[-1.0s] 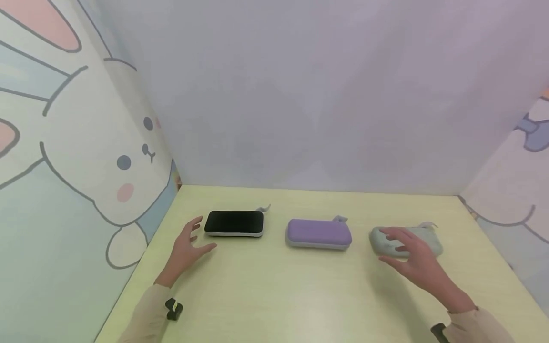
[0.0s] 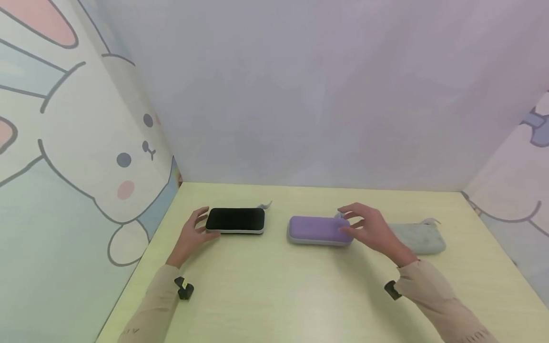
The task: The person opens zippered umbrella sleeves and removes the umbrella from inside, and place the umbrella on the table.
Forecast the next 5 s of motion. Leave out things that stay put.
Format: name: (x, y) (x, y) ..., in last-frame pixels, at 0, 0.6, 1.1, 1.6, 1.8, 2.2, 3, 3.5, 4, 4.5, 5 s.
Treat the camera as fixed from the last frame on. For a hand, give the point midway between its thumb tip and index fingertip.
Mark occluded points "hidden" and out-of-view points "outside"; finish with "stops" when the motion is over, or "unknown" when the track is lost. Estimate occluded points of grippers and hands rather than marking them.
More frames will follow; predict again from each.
right hand: (342, 223) (319, 216) (298, 214) (286, 211) (281, 212) (271, 215) (264, 212) stops

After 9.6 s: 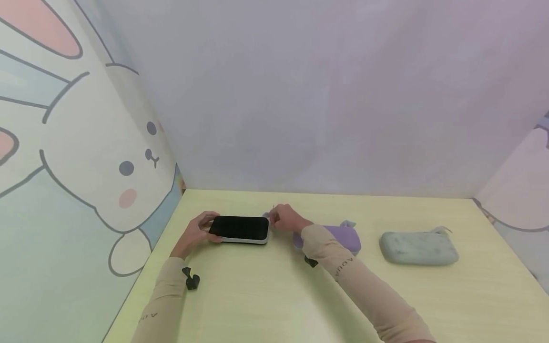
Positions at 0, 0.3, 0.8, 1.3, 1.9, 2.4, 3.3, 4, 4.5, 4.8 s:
right hand: (275, 227) (276, 227) (276, 228) (276, 231) (275, 235) (273, 239) (271, 243) (268, 247) stops

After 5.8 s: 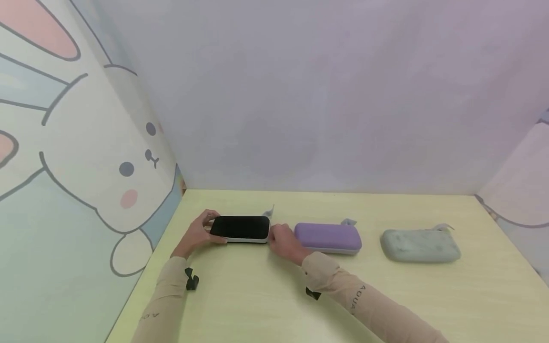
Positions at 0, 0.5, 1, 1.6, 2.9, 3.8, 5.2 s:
right hand: (271, 243) (266, 247) (261, 248) (258, 248) (254, 248) (252, 247) (256, 242)

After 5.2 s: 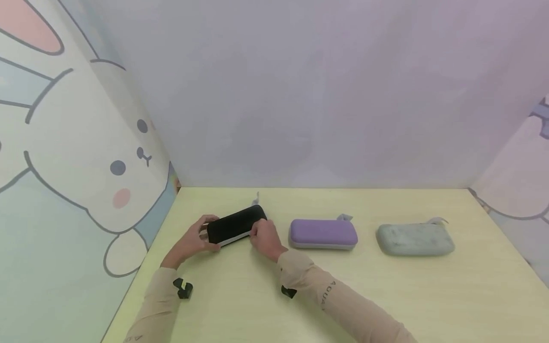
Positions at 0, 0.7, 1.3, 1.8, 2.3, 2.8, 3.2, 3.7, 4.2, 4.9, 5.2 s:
left hand: (218, 236) (218, 239) (221, 242) (223, 243) (225, 244) stops

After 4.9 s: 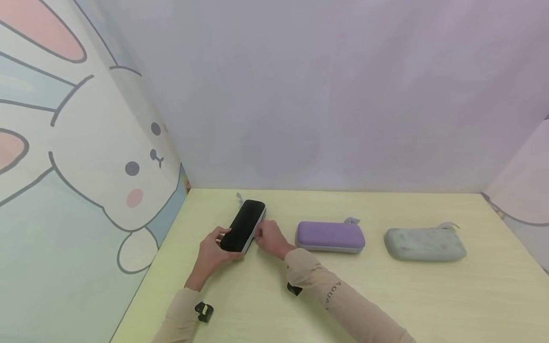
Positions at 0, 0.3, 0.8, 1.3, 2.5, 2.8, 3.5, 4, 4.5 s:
left hand: (236, 245) (236, 245) (236, 246) (237, 246) (237, 246) (238, 246) (239, 246) (239, 245) (227, 233)
right hand: (258, 241) (258, 241) (257, 244) (257, 245) (257, 248) (258, 248) (256, 254) stops

